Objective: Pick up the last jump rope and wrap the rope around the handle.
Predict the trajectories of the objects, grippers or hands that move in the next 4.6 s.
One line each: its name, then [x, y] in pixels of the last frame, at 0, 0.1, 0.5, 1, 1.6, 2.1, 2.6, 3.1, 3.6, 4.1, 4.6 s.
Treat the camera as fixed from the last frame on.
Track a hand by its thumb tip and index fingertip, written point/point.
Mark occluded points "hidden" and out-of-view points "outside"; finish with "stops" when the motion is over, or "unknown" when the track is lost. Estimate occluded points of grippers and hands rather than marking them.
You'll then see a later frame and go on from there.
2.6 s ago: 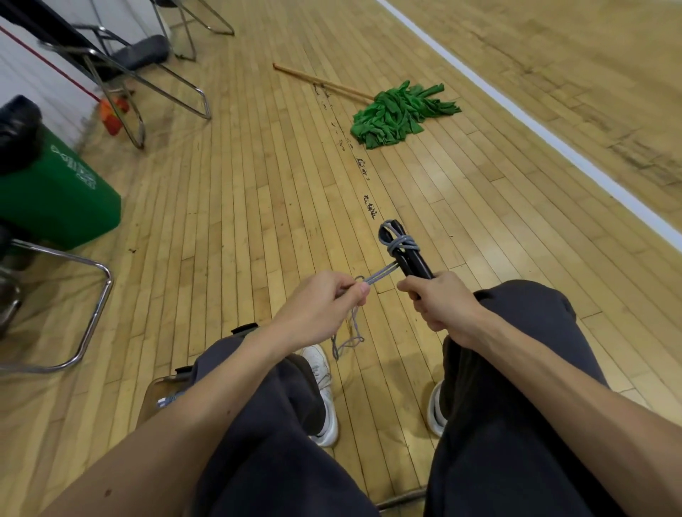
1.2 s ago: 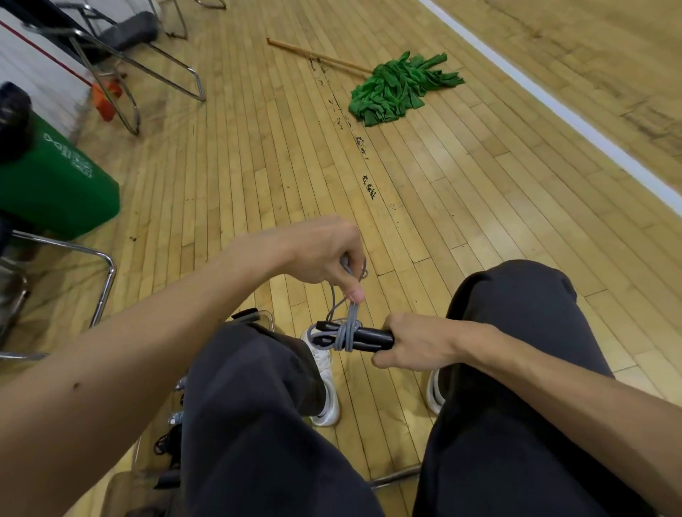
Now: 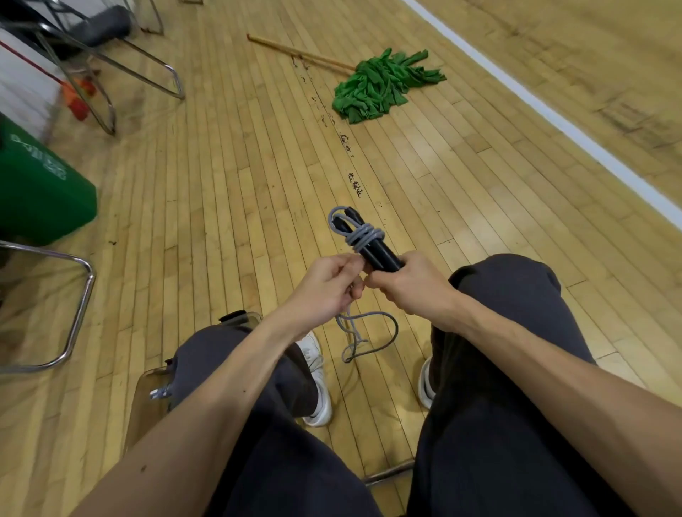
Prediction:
jump rope with black handles and gray cord: [371, 245] [372, 243] [372, 243] [379, 245] [358, 305] [356, 323] [350, 327] [358, 277] [374, 247] [375, 249] [367, 282]
left hand: [359, 258]/[369, 277] [363, 268]/[374, 277] [343, 274]/[350, 297] [343, 279]/[331, 283] [379, 284]/[357, 273] [381, 289]/[363, 272] [374, 293]/[366, 286] [352, 287]/[358, 302] [362, 283]/[366, 301] [344, 295]/[340, 326] [339, 290]/[340, 267]
right hand: [365, 281]/[378, 281] [365, 277]/[380, 278] [367, 276]/[378, 278] [380, 275]/[389, 277] [373, 335]/[385, 333] [375, 343]/[388, 339] [368, 346]/[389, 343] [358, 313]/[383, 313] [365, 287]/[383, 285] [368, 283]/[383, 281] [365, 308]/[376, 306]

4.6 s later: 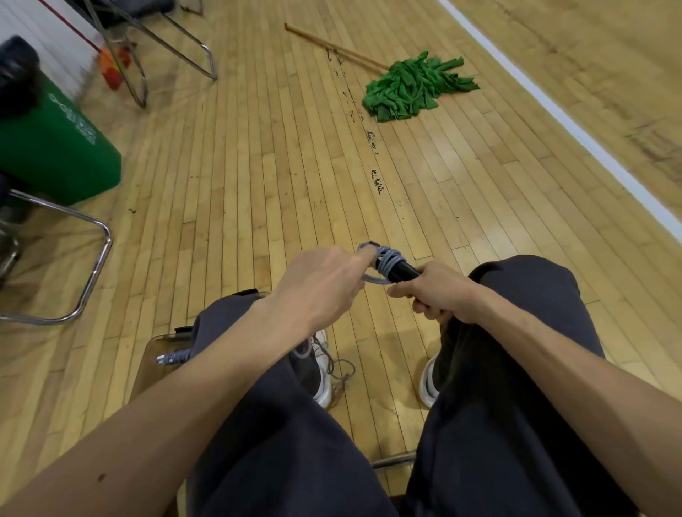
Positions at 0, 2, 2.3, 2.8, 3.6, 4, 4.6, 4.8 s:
jump rope with black handles and gray cord: [394, 267] [382, 257] [397, 237] [413, 230] [386, 299] [380, 334] [391, 350] [387, 339]
left hand: [369, 270]/[371, 248] [369, 271]/[375, 282] [383, 254]/[391, 281] [387, 297]/[377, 308] [392, 287]/[383, 274] [407, 301]/[394, 292] [414, 314]/[391, 295] [409, 305]/[392, 304]
right hand: [388, 292]/[398, 292] [391, 299]/[398, 295] [389, 274]/[397, 273] [405, 267]/[407, 260] [395, 325]/[403, 319] [400, 356]/[408, 353] [417, 367]/[424, 362] [409, 361]/[421, 358]

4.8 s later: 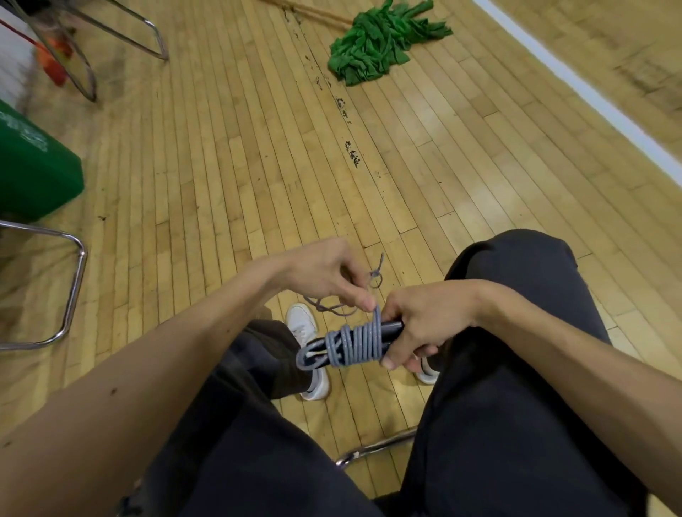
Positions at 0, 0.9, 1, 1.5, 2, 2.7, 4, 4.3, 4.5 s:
jump rope with black handles and gray cord: [358, 343] [348, 239] [350, 237] [349, 225] [394, 180] [347, 276] [336, 243] [350, 233] [352, 237]
left hand: [379, 303]/[363, 301] [345, 256]/[355, 278] [347, 262]/[360, 276] [346, 264]/[362, 278] [340, 282]/[352, 316] [332, 228]/[313, 217] [340, 286]/[333, 316] stops
right hand: [383, 365]/[395, 361] [351, 271]/[352, 266] [354, 266]/[361, 255] [361, 247]/[368, 232] [397, 206]/[409, 193] [365, 289]/[371, 293] [346, 271]/[348, 278] [357, 270]/[354, 269] [360, 269]/[358, 267]

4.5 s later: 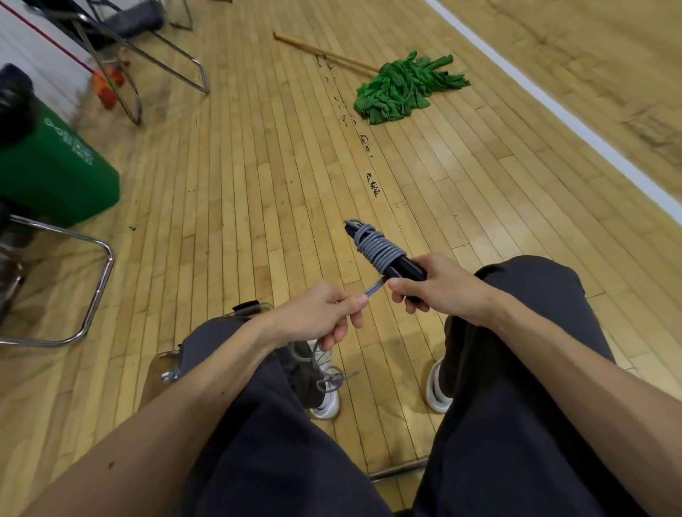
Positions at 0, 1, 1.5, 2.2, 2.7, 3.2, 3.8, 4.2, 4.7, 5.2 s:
jump rope with black handles and gray cord: [383, 253] [377, 300] [364, 335] [366, 269] [376, 250] [401, 233] [386, 291] [366, 321] [355, 320] [381, 237]
left hand: [368, 294]/[359, 325] [378, 279]/[361, 264] [404, 284]/[389, 263] [350, 278]/[354, 287] [372, 273]/[377, 296] [377, 272]/[371, 298] [407, 271]/[369, 255] [431, 268]/[402, 244] [406, 262]/[379, 264] [370, 249]/[354, 277]
right hand: [389, 281]/[386, 281] [388, 320]/[397, 319] [390, 355]/[401, 353] [389, 306]/[379, 304] [386, 281]/[384, 284] [406, 258]/[410, 257] [390, 312]/[397, 311] [383, 346]/[396, 345] [383, 348]/[393, 350] [388, 278]/[384, 277]

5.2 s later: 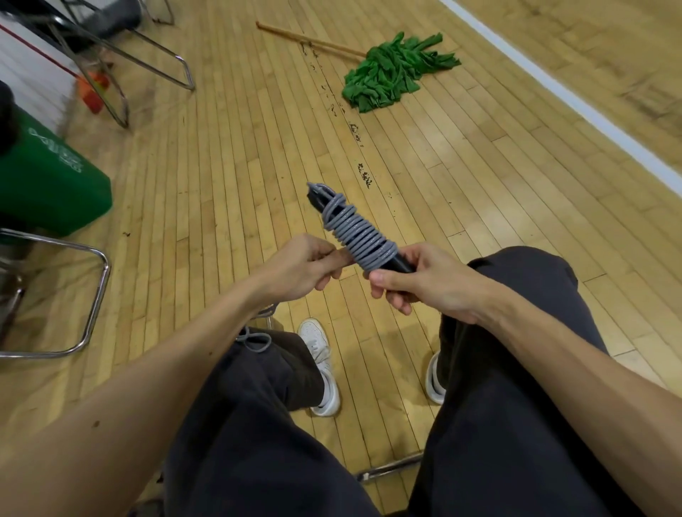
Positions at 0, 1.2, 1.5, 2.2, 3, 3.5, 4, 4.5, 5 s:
jump rope with black handles and gray cord: [360, 237] [352, 320] [348, 342] [345, 271] [363, 248] [364, 290] [353, 367] [355, 321] [345, 241]
left hand: [351, 249]/[336, 279] [386, 305]/[370, 295] [397, 321]/[388, 293] [344, 277]/[352, 285] [352, 272]/[342, 287] [357, 280]/[343, 272] [397, 337]/[363, 295] [389, 282]/[378, 292] [336, 267]/[346, 250]
right hand: [369, 279]/[366, 278] [369, 340]/[394, 346] [382, 368]/[405, 367] [366, 320]/[358, 319] [371, 277]/[375, 283] [367, 310]/[381, 317] [393, 386]/[414, 387] [403, 362]/[392, 381] [359, 277]/[353, 289]

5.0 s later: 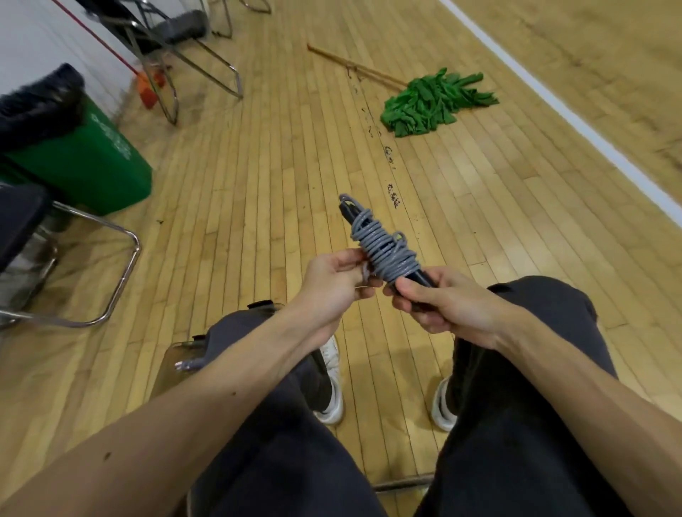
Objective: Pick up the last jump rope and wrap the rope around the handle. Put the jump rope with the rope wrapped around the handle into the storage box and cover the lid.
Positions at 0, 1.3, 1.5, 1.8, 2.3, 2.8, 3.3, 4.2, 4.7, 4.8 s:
jump rope with black handles and gray cord: [385, 249] [160, 376] [181, 376] [191, 375] [193, 373] [193, 373] [193, 373] hidden hidden hidden
translucent brown box lid with black handle: [137, 491] [137, 491] [137, 491] [137, 491] [137, 491] [143, 487] [70, 459] [187, 395] [199, 402] [197, 396]
left hand: [373, 272]/[383, 258] [158, 369]/[162, 384] [183, 375]/[186, 385] [189, 372]/[185, 384] [117, 510]/outside outside outside/[39, 512] [131, 427]/[127, 422] [142, 432]/[148, 452] [146, 429]/[163, 444]
right hand: [396, 282]/[387, 294] [157, 374]/[157, 362] [186, 376]/[181, 367] [196, 374]/[192, 368] [125, 475]/[121, 473] [177, 502]/[156, 505] [82, 499]/[63, 484] [181, 353]/[182, 337] [190, 354]/[197, 345] [190, 351]/[199, 336]

